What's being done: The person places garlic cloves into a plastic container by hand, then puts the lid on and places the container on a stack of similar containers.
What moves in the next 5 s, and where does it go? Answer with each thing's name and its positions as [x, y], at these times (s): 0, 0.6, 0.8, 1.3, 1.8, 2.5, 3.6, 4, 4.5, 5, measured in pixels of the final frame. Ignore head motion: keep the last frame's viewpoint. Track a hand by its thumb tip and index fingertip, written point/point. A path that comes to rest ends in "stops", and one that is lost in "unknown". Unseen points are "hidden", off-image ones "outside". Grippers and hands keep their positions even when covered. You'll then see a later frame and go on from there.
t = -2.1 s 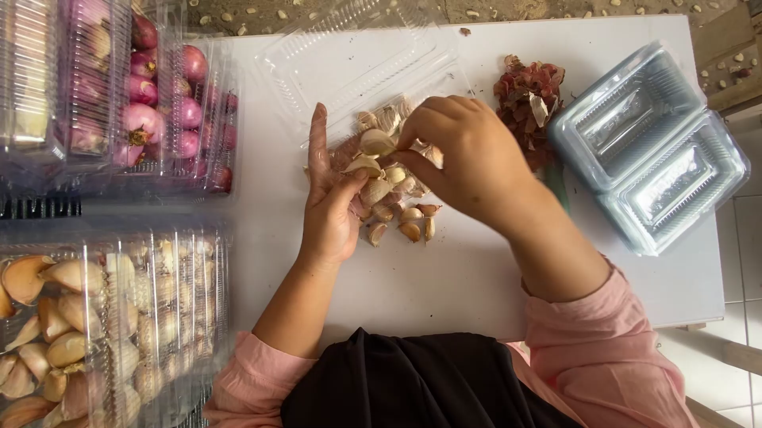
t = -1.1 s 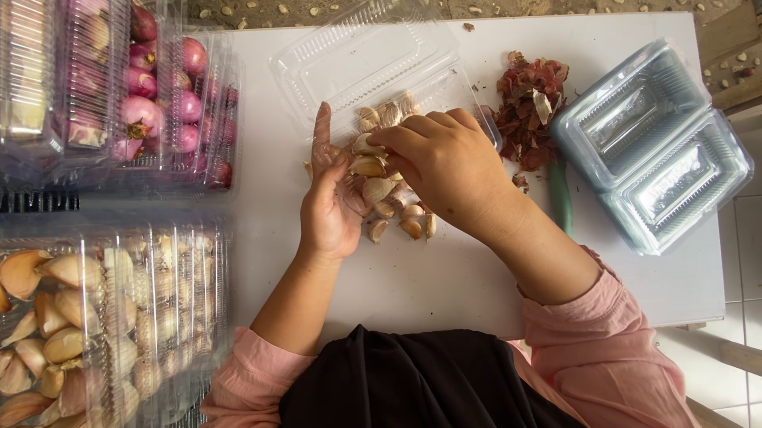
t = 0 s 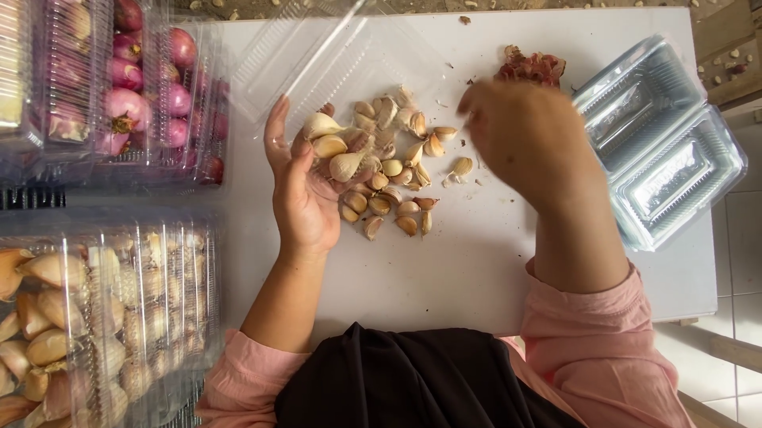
clear plastic clamshell container: [343, 83] [340, 81] [341, 83] [394, 107] [389, 107] [341, 83] [384, 106] [386, 105] [380, 105] [341, 80]
white garlic clove: [321, 125] [328, 127] [328, 128] [375, 146] [371, 144] [327, 127] [373, 146] [376, 149] [372, 145] [327, 128]
pale garlic clove: hidden hidden [427, 183] [417, 156] [410, 170] [365, 142] [403, 173] [406, 176] [404, 174] [369, 146]
yellowish garlic clove: hidden hidden hidden hidden hidden hidden [414, 152] [410, 155] [403, 152] [361, 123]
left hand: [309, 146]/[284, 103] [322, 148]/[290, 102] [324, 152]/[288, 110] [378, 170]/[359, 115] [371, 168]/[353, 112] [338, 156]/[285, 102] [378, 169]/[355, 110] [374, 176]/[359, 112] [372, 170]/[353, 110] [332, 156]/[283, 103]
right hand: [479, 111]/[464, 117] [416, 164]/[415, 165] [427, 192]/[422, 172] [429, 159]/[413, 146] [414, 168]/[408, 156] [434, 195]/[425, 197] [423, 161]/[413, 138] [421, 144]/[411, 142] [428, 140]/[410, 135] [400, 175]/[406, 167]

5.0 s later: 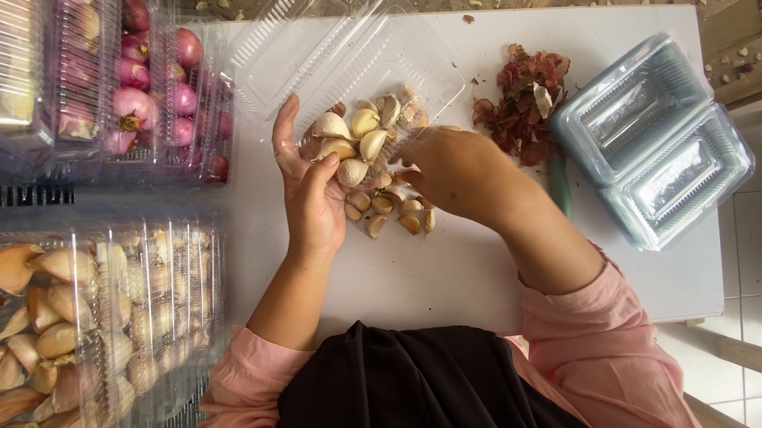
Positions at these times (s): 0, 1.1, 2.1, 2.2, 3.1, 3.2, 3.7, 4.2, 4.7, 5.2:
clear plastic clamshell container: [345, 78] [363, 92] [391, 108] [390, 107] [352, 83] [353, 84] [356, 84] [380, 101] [388, 102] [343, 82]
white garlic clove: [331, 126] [349, 132] [376, 145] [375, 145] [333, 124] [335, 125] [336, 126] [366, 137] [368, 138] [325, 124]
pale garlic clove: [373, 144] [388, 154] [410, 175] [408, 174] [374, 141] [376, 142] [377, 145] [402, 165] [403, 168] [367, 140]
yellowish garlic clove: [364, 121] [382, 133] [409, 153] [406, 152] [366, 119] [368, 120] [370, 123] [399, 142] [400, 146] [359, 119]
tan garlic clove: hidden hidden [409, 129] [408, 130] [359, 95] [361, 97] [364, 100] [399, 118] [402, 123] [351, 96]
cream garlic clove: hidden hidden hidden hidden hidden hidden hidden [438, 142] [430, 152] [389, 112]
left hand: [336, 154]/[287, 102] [353, 159]/[319, 106] [368, 167]/[360, 113] [368, 166]/[358, 113] [333, 150]/[295, 104] [335, 151]/[297, 103] [337, 152]/[299, 102] [362, 164]/[347, 108] [359, 169]/[349, 111] [326, 154]/[285, 107]
right hand: [403, 173]/[409, 166] [432, 208]/[409, 203] [418, 128]/[405, 117] [422, 131]/[403, 119] [419, 214]/[416, 198] [421, 208]/[418, 198] [420, 215]/[415, 202] [445, 144]/[448, 136] [446, 139]/[435, 145] [421, 202]/[423, 197]

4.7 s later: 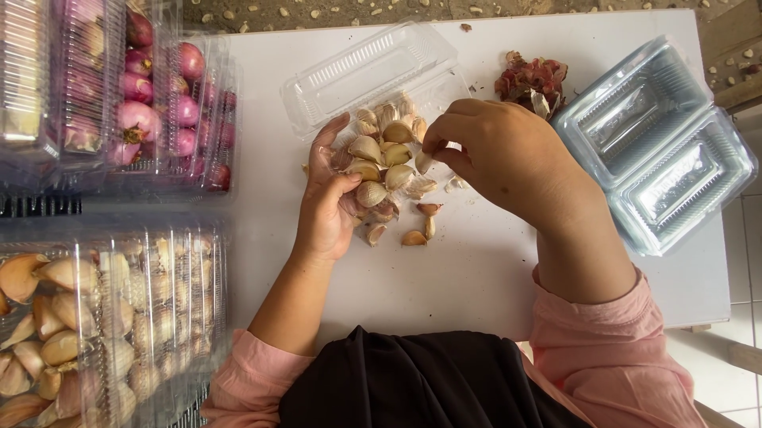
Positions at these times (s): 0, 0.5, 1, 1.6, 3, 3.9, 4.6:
clear plastic clamshell container: [383, 112] [339, 93] [338, 92] [387, 115] [349, 101] [382, 113] [332, 96]
white garlic clove: [364, 147] [322, 134] [321, 134] [373, 154] [331, 136] [368, 151] [317, 135]
pale garlic clove: [399, 176] [364, 149] [361, 149] [402, 182] [371, 155] [401, 179] [360, 148]
yellowish garlic clove: [396, 155] [356, 129] [353, 128] [403, 161] [364, 134] [400, 157] [352, 129]
tan garlic clove: [398, 132] [347, 107] [345, 107] [405, 140] [358, 109] [400, 134] [342, 106]
cream garlic clove: [425, 160] [384, 121] [382, 121] [431, 166] [399, 129] [434, 162] [386, 122]
tan garlic clove: hidden hidden hidden hidden hidden [422, 125] [359, 85]
left hand: [356, 178]/[345, 121] [323, 163]/[283, 118] [323, 162]/[282, 114] [365, 182]/[360, 123] [326, 164]/[294, 120] [360, 182]/[351, 121] [320, 167]/[289, 112]
right hand: [440, 148]/[430, 153] [418, 209]/[419, 205] [398, 209]/[400, 197] [450, 151]/[437, 137] [395, 231]/[396, 219] [426, 121]/[430, 109] [365, 230]/[368, 215]

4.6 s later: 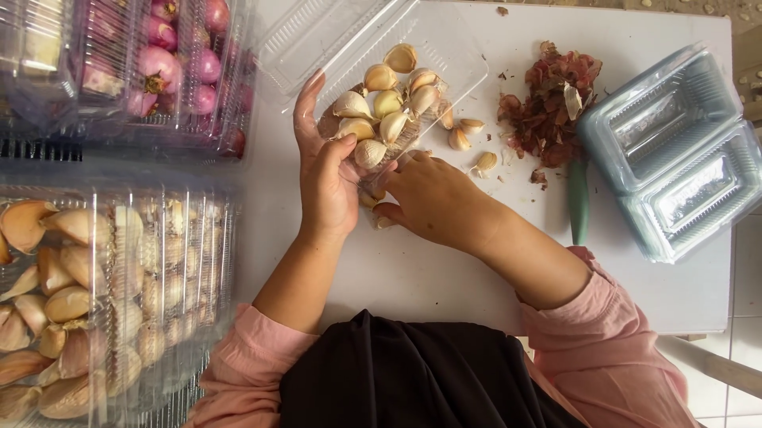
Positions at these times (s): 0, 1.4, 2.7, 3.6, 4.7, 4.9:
clear plastic clamshell container: [371, 65] [414, 88] [392, 85] [382, 78] [397, 84] [397, 84]
white garlic clove: [350, 106] [399, 129] [381, 117] [368, 112] [383, 120] [384, 120]
pale garlic clove: [393, 125] [430, 161] [416, 144] [407, 136] [419, 147] [419, 148]
yellowish garlic clove: [387, 103] [431, 138] [414, 121] [403, 113] [417, 124] [417, 124]
tan garlic clove: [380, 77] [434, 114] [412, 97] [400, 87] [416, 99] [417, 100]
cream garlic clove: [424, 100] [466, 146] [450, 123] [439, 112] [452, 128] [451, 129]
tan garlic clove: [401, 57] [458, 105] [434, 86] [420, 73] [438, 88] [438, 89]
orange-brown garlic clove: hidden [493, 104] [458, 72] [440, 58] [461, 76] [461, 77]
tan garlic clove: hidden hidden hidden [461, 170] [477, 105] [476, 105]
left hand: [351, 140]/[321, 79] [390, 164]/[383, 95] [372, 149]/[355, 87] [365, 149]/[342, 84] [376, 154]/[360, 88] [376, 154]/[362, 88]
right hand: [382, 212]/[385, 197] [503, 92]/[500, 91] [464, 155]/[466, 151] [475, 186]/[480, 167] [491, 94]/[489, 91] [487, 98]/[487, 93]

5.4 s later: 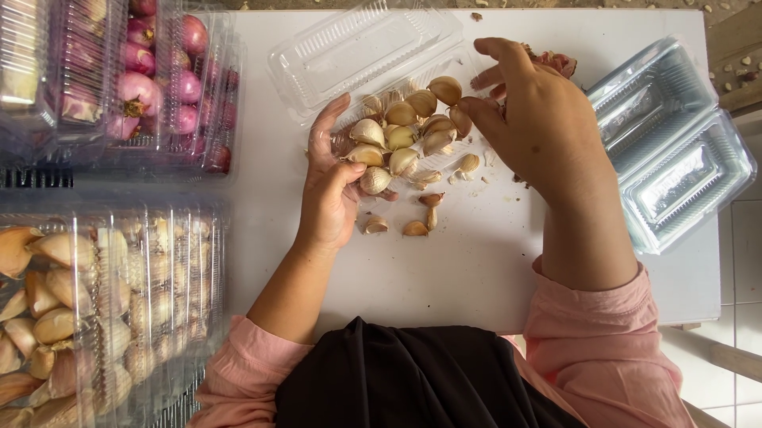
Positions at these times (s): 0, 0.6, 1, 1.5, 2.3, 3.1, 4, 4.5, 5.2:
clear plastic clamshell container: [387, 95] [405, 94] [421, 103] [406, 128] [166, 378] outside outside outside outside
white garlic clove: [367, 132] [378, 142] [384, 149] [347, 149] hidden hidden hidden hidden hidden
pale garlic clove: [402, 160] [410, 175] [419, 184] [397, 200] hidden hidden hidden hidden hidden
yellowish garlic clove: [400, 137] [413, 152] [422, 160] [400, 173] outside outside hidden hidden hidden
tan garlic clove: [400, 113] [415, 128] [425, 135] [401, 147] outside hidden hidden hidden hidden
cream garlic clove: [437, 141] [450, 163] [464, 174] [450, 205] outside hidden hidden hidden hidden
tan garlic clove: [421, 102] [439, 122] [453, 131] [438, 151] outside hidden hidden hidden hidden
orange-brown garlic clove: [445, 89] [466, 113] [484, 123] [475, 154] outside hidden hidden hidden hidden
tan garlic clove: [460, 120] [479, 145] [498, 157] [491, 196] outside hidden hidden hidden hidden
left hand: [358, 170]/[346, 101] [363, 171]/[366, 108] [348, 168]/[368, 118] [274, 255]/[287, 140] outside outside outside outside [413, 269]/[462, 249]
right hand: [473, 103]/[484, 50] [499, 42]/outside [511, 38]/[487, 6] [533, 85]/[497, 10] unknown

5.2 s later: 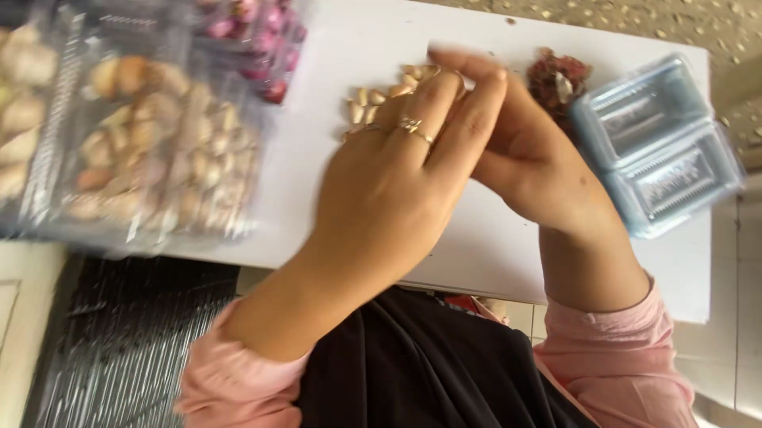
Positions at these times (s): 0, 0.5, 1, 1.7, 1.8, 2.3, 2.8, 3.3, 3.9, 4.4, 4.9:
clear plastic clamshell container: hidden [693, 113] [693, 113] [676, 105] [677, 105] [681, 104] [683, 105] [720, 73] [456, 38] [408, 20] [383, 12]
left hand: [449, 119]/[493, 73] [558, 151]/[596, 122] [559, 147]/[584, 104] [550, 146]/[587, 105] [550, 146]/[588, 105] [544, 143]/[587, 107] [562, 142]/[594, 113] [548, 144]/[590, 113] [359, 32]/[412, 29] [348, 34]/outside [340, 40]/[320, 4]
right hand: [443, 146]/[441, 54] [605, 128]/[646, 84] [590, 121]/[622, 85] [597, 120]/[624, 86] [600, 118]/[625, 85] [617, 110]/[624, 86] [613, 112]/[622, 86] [689, 89]/[710, 68] [516, 120]/[515, 129] [357, 166]/[355, 122] [347, 148]/[349, 126]

